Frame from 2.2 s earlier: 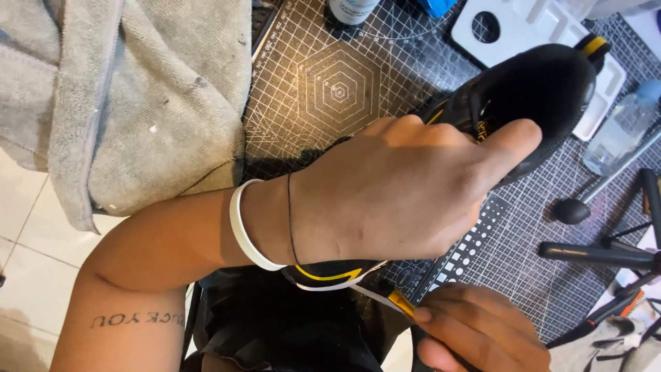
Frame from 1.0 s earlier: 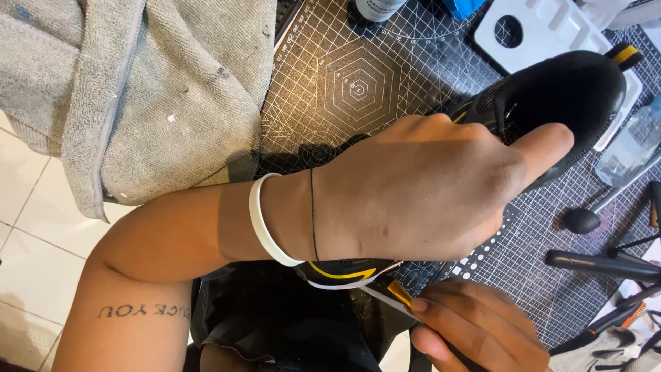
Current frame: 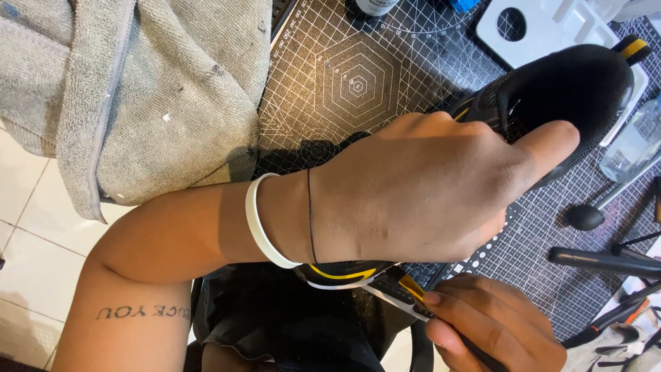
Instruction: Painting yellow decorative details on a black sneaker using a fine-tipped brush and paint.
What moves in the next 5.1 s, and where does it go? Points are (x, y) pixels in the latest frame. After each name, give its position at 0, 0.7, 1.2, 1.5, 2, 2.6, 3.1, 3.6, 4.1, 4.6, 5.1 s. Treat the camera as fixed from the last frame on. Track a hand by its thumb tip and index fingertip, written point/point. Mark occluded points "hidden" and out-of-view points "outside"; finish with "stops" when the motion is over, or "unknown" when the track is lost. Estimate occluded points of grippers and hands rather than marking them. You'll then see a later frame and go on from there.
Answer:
black sneaker with yellow details: (494, 115) (493, 114) (491, 116) (490, 116) (490, 119) (489, 120) (487, 120) (488, 120) (486, 122) (486, 126) (483, 133)
black paintbrush with gold ferrule: (467, 343) (490, 340) (457, 346) (459, 339) (468, 339) (448, 350) (448, 349) (466, 337) (426, 347) (466, 336) (442, 341)
left hand: (471, 176)/(543, 154) (468, 178)/(535, 157) (464, 177)/(530, 161) (465, 174)/(529, 158) (470, 172)/(530, 162) (474, 172)/(528, 164) (474, 174)/(523, 167) (477, 171)/(524, 163) (470, 173)/(517, 169) (469, 171)/(513, 174) (469, 179)/(519, 183)
right hand: (430, 325)/(432, 297) (457, 315)/(455, 287) (419, 327)/(418, 299) (427, 329)/(423, 296) (430, 320)/(428, 288) (413, 338)/(412, 301) (413, 335)/(414, 296) (433, 318)/(427, 293) (395, 335)/(397, 303) (430, 312)/(425, 289) (409, 327)/(406, 297)

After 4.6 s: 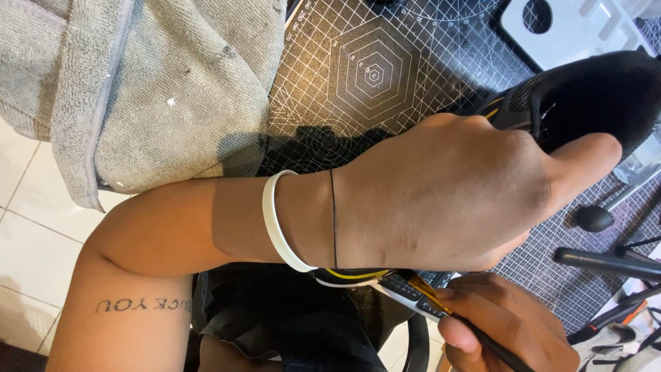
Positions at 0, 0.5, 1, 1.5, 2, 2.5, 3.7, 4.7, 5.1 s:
black sneaker with yellow details: (522, 122) (516, 129) (518, 132) (521, 134) (526, 118) (541, 117) (551, 117) (549, 118) (543, 123)
black paintbrush with gold ferrule: (487, 341) (461, 345) (477, 338) (442, 355) (570, 355) (535, 348) (583, 332) (548, 342) (543, 349)
left hand: (498, 169)/(550, 175) (496, 178)/(555, 185) (489, 184)/(559, 186) (499, 184)/(556, 191) (510, 175)/(564, 178) (526, 169)/(599, 149) (545, 193)/(608, 147) (549, 193)/(612, 143) (531, 185)/(608, 147)
right hand: (450, 316)/(442, 290) (426, 330)/(421, 298) (440, 313)/(439, 285) (411, 342)/(416, 303) (524, 317)/(514, 297) (485, 326)/(481, 288) (522, 297)/(496, 268) (489, 307)/(481, 269) (482, 315)/(476, 277)

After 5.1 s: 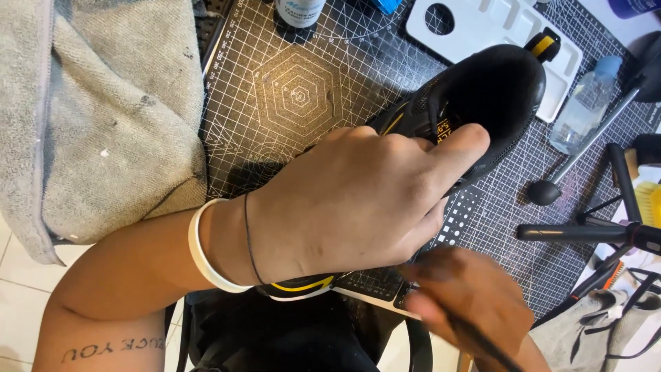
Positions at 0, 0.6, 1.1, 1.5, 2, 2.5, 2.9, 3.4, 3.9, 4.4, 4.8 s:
black sneaker with yellow details: (419, 126) (425, 120) (447, 170) (446, 175) (448, 171) (448, 175) (449, 181) (449, 184) stops
black paintbrush with gold ferrule: (470, 331) (530, 297) (543, 293) (551, 309) (563, 312) (579, 306) (604, 288) (591, 283) (555, 308) (544, 313) (523, 318)
left hand: (423, 182)/(474, 139) (442, 189)/(471, 141) (461, 189)/(481, 139) (461, 188)/(480, 142) (461, 183)/(482, 141) (460, 188)/(481, 144) (461, 195)/(480, 142) (454, 199)/(488, 133) (454, 198)/(483, 137) (453, 196)/(478, 140) (454, 196)/(484, 137)
right hand: (415, 308)/(408, 272) (469, 248)/(455, 227) (484, 237)/(467, 218) (475, 263)/(452, 242) (485, 264)/(461, 252) (501, 259)/(454, 242) (543, 214)/(519, 196) (513, 237)/(487, 220) (478, 257)/(460, 228) (471, 262)/(467, 238) (461, 264)/(454, 255)

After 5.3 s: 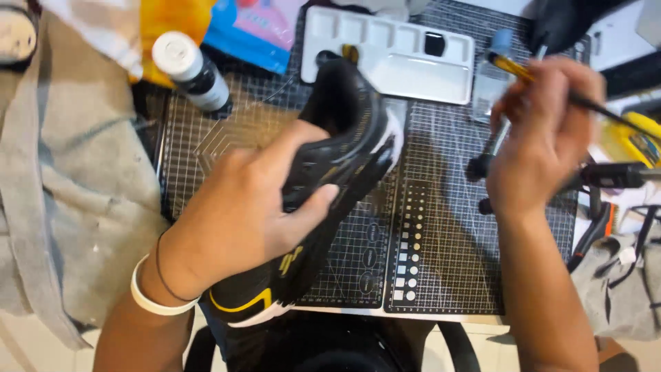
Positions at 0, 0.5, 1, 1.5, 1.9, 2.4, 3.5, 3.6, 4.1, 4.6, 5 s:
black sneaker with yellow details: (310, 186) (324, 182) (338, 196) (343, 205) (347, 191) (350, 187) (365, 192) (364, 194) (363, 194) (359, 186) (353, 186)
black paintbrush with gold ferrule: (578, 100) (558, 12) (524, 10) (549, 28) (547, 174) (523, 150) (533, 202) (532, 215) (495, 244) (508, 228) (519, 182)
left hand: (328, 189)/(325, 149) (339, 195)/(330, 147) (350, 208)/(350, 169) (354, 215)/(354, 172) (352, 211)/(356, 171) (345, 211)/(347, 170) (359, 218)/(364, 179) (359, 218)/(364, 179) (362, 215)/(363, 177) (356, 207)/(360, 169) (353, 206)/(351, 165)
right hand: (550, 66)/(534, 74) (504, 7)/(486, 19) (475, 17)/(467, 23) (520, 10)/(506, 19) (492, 159)/(473, 158) (468, 139)/(454, 138) (456, 178)/(450, 186) (451, 194)/(443, 199) (431, 210)/(438, 231) (441, 203)/(430, 203) (458, 172)/(447, 180)

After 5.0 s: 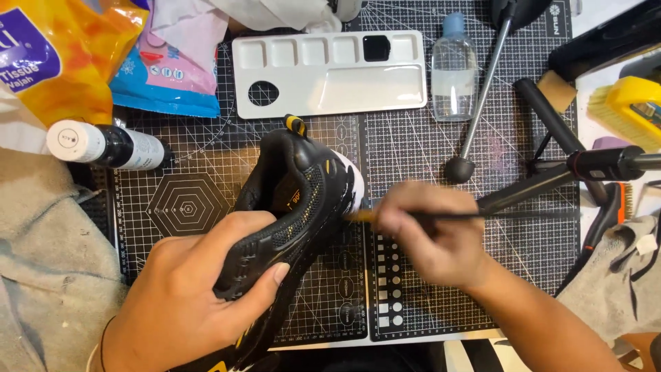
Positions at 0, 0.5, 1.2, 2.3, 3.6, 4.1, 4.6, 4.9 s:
black sneaker with yellow details: (263, 253) (291, 280) (312, 295) outside outside outside (293, 311) (286, 273)
black paintbrush with gold ferrule: (460, 215) (524, 182) (504, 194) (524, 215) (513, 223) (536, 205) (514, 224) (483, 210)
black tripod stand: (589, 165) (589, 165) (589, 165) (589, 165) outside (618, 171) stops
left hand: (277, 267)/(269, 224) (299, 294)/(303, 254) (314, 306)/(322, 269) outside outside (404, 298)/(333, 301) (344, 233)/(293, 235) (333, 222)/(301, 213)
right hand: (391, 210)/(382, 220) (448, 178)/(436, 177) (435, 191)/(419, 196) (472, 209)/(453, 209) (460, 215)/(444, 215) (479, 199)/(463, 204) (454, 215)/(429, 220) (422, 199)/(401, 202)

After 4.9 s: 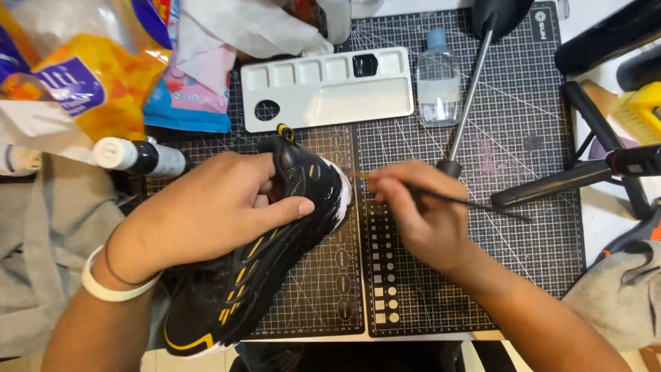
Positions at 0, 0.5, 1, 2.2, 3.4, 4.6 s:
black sneaker with yellow details: (263, 248) (252, 238) (246, 229) (228, 244) (249, 230) (247, 234)
black paintbrush with gold ferrule: (439, 196) (418, 243) (428, 219) (399, 276) (421, 287) (414, 261)
left hand: (308, 209)/(284, 203) (298, 199)/(273, 193) (289, 192)/(259, 193) (284, 188)/(247, 191) (277, 181)/(261, 188) (278, 183)/(256, 189)
right hand: (383, 188)/(369, 192) (352, 223)/(347, 231) (358, 206)/(353, 213) (341, 245)/(339, 247) (351, 257)/(344, 255) (350, 245)/(342, 251)

